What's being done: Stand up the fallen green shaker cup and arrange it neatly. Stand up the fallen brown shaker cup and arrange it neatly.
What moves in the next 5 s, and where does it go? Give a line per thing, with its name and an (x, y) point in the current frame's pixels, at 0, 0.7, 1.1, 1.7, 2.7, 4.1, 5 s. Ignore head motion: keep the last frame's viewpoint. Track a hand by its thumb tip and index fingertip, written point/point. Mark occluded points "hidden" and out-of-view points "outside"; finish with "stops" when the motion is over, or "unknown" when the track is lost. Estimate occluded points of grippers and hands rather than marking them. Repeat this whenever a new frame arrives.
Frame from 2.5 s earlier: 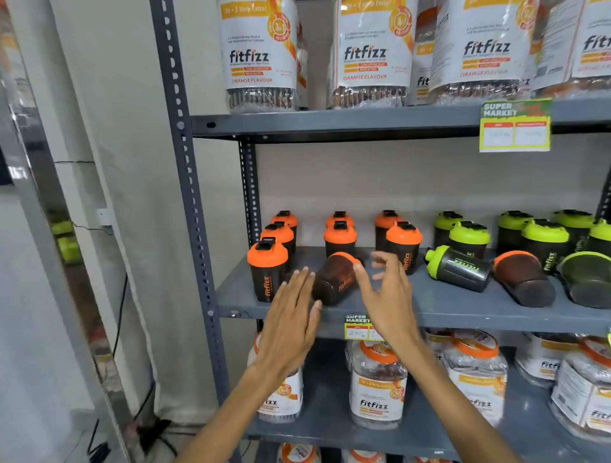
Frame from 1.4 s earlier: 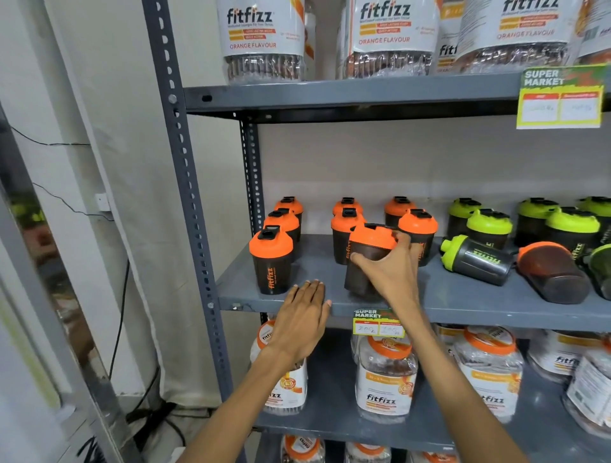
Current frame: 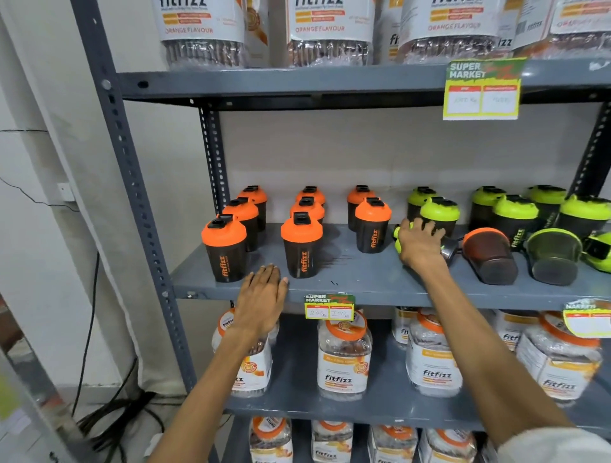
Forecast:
brown shaker cup with orange lid: (490, 255) (490, 255) (490, 255) (491, 253) (378, 237) (376, 246) (376, 246)
green-lidded dark shaker cup: (553, 256) (553, 256) (553, 256) (553, 256) (553, 256) (553, 256) (565, 249)
left hand: (282, 279)/(276, 269) (281, 281)/(277, 269) (280, 281)/(276, 269) (281, 281)/(276, 269) (280, 281)/(276, 269) (548, 279)/(529, 266) (525, 269)/(516, 275)
right hand: (410, 250)/(411, 222) (419, 237)/(456, 217) (427, 240)/(466, 219) (489, 246)/(517, 256) (360, 260)/(400, 242) (592, 259)/(598, 258) (564, 257)/(594, 250)

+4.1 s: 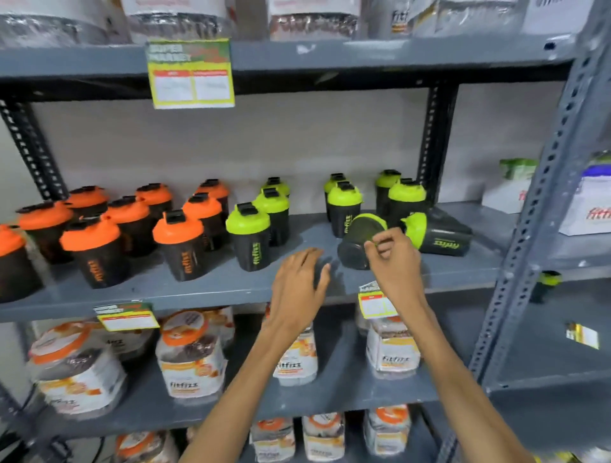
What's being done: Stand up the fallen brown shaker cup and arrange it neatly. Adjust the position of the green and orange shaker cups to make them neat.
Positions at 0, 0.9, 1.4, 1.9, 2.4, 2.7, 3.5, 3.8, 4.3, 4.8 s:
green-lidded dark shaker cup: (361, 242) (366, 233) (355, 229) (355, 229) (355, 229) (355, 229) (355, 229) (355, 229) (361, 226) (363, 229)
green-lidded dark shaker cup: (436, 234) (436, 234) (436, 234) (436, 234) (432, 234) (416, 220) (419, 223) (419, 223) (425, 222) (431, 225)
left hand: (326, 267)/(320, 254) (332, 257)/(329, 263) (328, 256)/(326, 261) (330, 257)/(325, 265) (332, 255)/(325, 257) (331, 256)/(326, 254) (374, 244)/(335, 234) (385, 235)/(334, 231) (382, 239)/(342, 224) (386, 243)/(345, 227)
right hand: (367, 244)/(374, 242) (356, 242)/(386, 233) (337, 251)/(375, 225) (407, 251)/(407, 224) (433, 256)/(429, 210) (407, 238)/(434, 200) (403, 252)/(446, 225) (400, 244)/(442, 222) (407, 242)/(440, 224) (414, 247)/(448, 227)

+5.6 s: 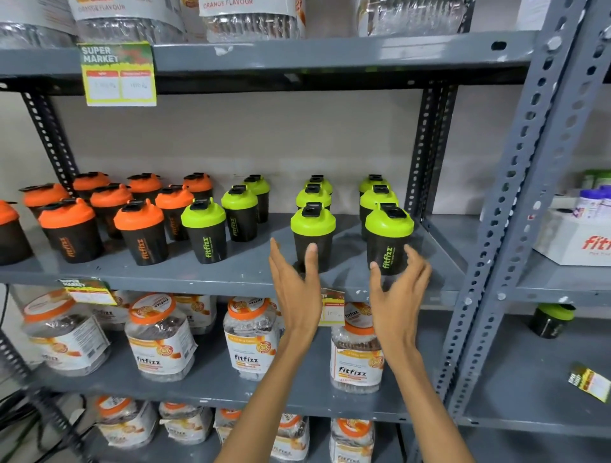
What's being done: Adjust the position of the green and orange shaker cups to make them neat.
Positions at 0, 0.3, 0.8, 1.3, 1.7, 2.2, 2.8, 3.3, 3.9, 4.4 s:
orange-lidded dark shaker cup: (72, 230) (72, 230) (72, 230) (72, 230) (72, 230) (72, 230) (72, 230) (66, 229) (66, 229) (34, 233)
green-lidded dark shaker cup: (205, 231) (205, 231) (205, 231) (205, 228) (214, 230) (218, 234) stops
orange-lidded dark shaker cup: (10, 234) (10, 234) (10, 234) (10, 234) (10, 234) (10, 234) (10, 234) (11, 229) (1, 229) outside
left hand: (314, 247)/(273, 236) (224, 264)/(200, 244) (159, 237)/(111, 231) (162, 247)/(126, 235) (164, 244)/(135, 228) (162, 249)/(134, 232) (67, 259)/(44, 241) outside (3, 244)/outside outside
right hand: (374, 264)/(406, 247) (280, 266)/(292, 252) (182, 248)/(228, 223) (185, 247)/(219, 233) (191, 248)/(230, 232) (196, 254)/(235, 237) (108, 261)/(123, 248) (39, 247)/(93, 224) (51, 249)/(88, 232) (18, 267)/(62, 243)

